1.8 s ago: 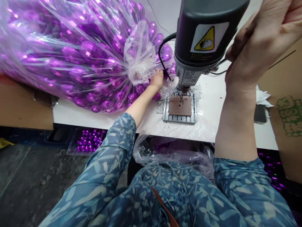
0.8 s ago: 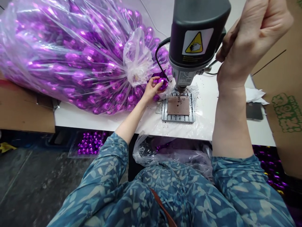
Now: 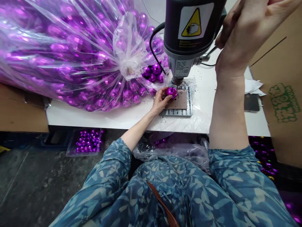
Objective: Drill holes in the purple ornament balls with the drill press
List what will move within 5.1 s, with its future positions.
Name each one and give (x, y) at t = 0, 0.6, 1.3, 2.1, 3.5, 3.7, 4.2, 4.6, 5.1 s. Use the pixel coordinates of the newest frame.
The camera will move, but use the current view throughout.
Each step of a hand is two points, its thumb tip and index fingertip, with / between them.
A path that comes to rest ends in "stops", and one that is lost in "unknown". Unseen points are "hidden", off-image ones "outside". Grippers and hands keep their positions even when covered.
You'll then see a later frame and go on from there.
drill press feed lever: (213, 50) (213, 51) (207, 60) (208, 62) (213, 50) (213, 51) (213, 50) (211, 54) (207, 60)
purple ornament ball: (172, 93) (176, 95) (176, 95) (177, 96) (158, 84) (164, 93) (174, 95) (176, 95) (176, 95)
left hand: (172, 94)/(169, 88) (177, 102)/(174, 90) (177, 102)/(175, 91) (177, 102)/(174, 90) (158, 82)/(159, 80) (164, 92)/(162, 87) (177, 101)/(174, 90) (179, 102)/(174, 92) (180, 102)/(175, 92)
right hand: outside/(253, 2) outside/(252, 9) (242, 39)/(234, 68) (233, 51)/(229, 73) outside outside outside/(256, 4) unknown

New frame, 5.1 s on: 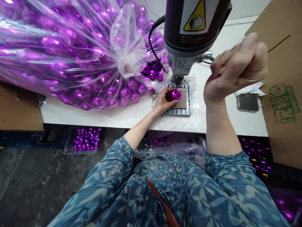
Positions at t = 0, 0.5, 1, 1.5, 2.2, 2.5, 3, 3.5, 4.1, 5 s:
drill press feed lever: (210, 58) (210, 62) (214, 50) (214, 48) (214, 51) stops
purple ornament ball: (176, 95) (176, 95) (173, 115) (165, 143) hidden hidden hidden hidden hidden hidden
purple ornament ball: hidden hidden hidden hidden (167, 92) (168, 95) (169, 94) (168, 95) (171, 92) (175, 94)
left hand: (179, 101)/(174, 90) (179, 101)/(174, 90) (178, 121)/(174, 110) (161, 79)/(164, 71) (165, 88)/(167, 86) (167, 91)/(168, 87) (166, 91)/(168, 87) (166, 92)/(166, 88) (173, 93)/(170, 87) (179, 101)/(175, 89)
right hand: (247, 40)/(237, 68) (227, 70)/(219, 80) outside/(262, 2) outside/(254, 10) outside/(251, 6) outside/(250, 2) outside/(247, 4) outside outside/(250, 12) outside/(247, 13)

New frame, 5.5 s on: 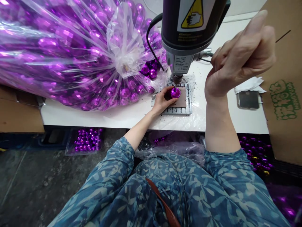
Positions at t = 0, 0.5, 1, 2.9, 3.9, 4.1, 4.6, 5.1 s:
drill press feed lever: (209, 55) (208, 57) (209, 58) (213, 46) stops
purple ornament ball: (175, 93) (175, 93) (176, 93) (172, 141) hidden hidden hidden hidden
purple ornament ball: hidden hidden hidden hidden (158, 84) (161, 87) (168, 91) (173, 92)
left hand: (178, 100)/(174, 87) (178, 100)/(174, 87) (178, 99)/(174, 87) (172, 126)/(175, 122) (153, 78)/(156, 78) (155, 82)/(158, 83) (168, 90)/(163, 87) (176, 95)/(169, 87)
right hand: (249, 29)/(229, 24) (243, 39)/(234, 64) (232, 56)/(229, 73) outside outside outside outside unknown

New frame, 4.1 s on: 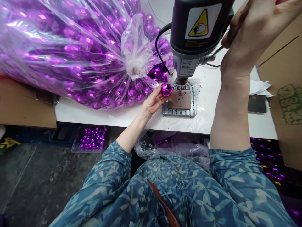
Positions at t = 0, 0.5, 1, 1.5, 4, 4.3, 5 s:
purple ornament ball: (167, 90) (173, 93) (178, 94) (181, 96) hidden hidden hidden
purple ornament ball: hidden hidden hidden hidden hidden (163, 77) (172, 90)
left hand: (162, 84)/(164, 85) (174, 93)/(169, 89) (181, 97)/(175, 90) (184, 100)/(179, 92) (171, 77)/(171, 72) (169, 81)/(166, 70) (172, 89)/(168, 87)

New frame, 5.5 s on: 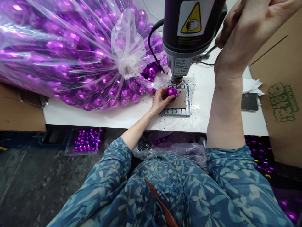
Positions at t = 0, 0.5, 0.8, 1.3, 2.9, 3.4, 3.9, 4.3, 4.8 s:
drill press feed lever: (212, 49) (212, 49) (209, 54) (206, 59) (212, 48) stops
purple ornament ball: (172, 93) (176, 95) (175, 95) (176, 95) (173, 149) hidden hidden hidden hidden
purple ornament ball: hidden hidden hidden hidden hidden (155, 72) (162, 89) (169, 91) (174, 94)
left hand: (174, 95)/(169, 89) (178, 101)/(174, 91) (178, 101)/(174, 91) (178, 101)/(174, 91) (160, 79)/(162, 77) (161, 75)/(157, 67) (157, 84)/(160, 87) (169, 90)/(165, 87) (177, 99)/(172, 90)
right hand: outside/(253, 6) outside/(251, 8) outside/(228, 33) (239, 41)/(221, 64) outside outside outside outside outside/(256, 2)

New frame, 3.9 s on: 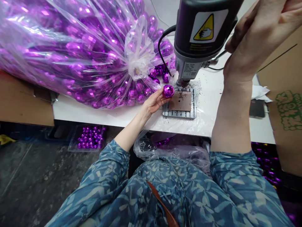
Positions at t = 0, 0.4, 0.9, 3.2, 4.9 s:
purple ornament ball: (168, 91) (174, 94) (179, 97) hidden hidden
left hand: (164, 86)/(166, 90) (175, 93)/(171, 90) (182, 102)/(177, 93) (165, 79)/(168, 75) (182, 103)/(178, 93)
right hand: outside/(261, 7) outside/(262, 7) outside/(267, 14) outside/(273, 9) outside/(264, 13)

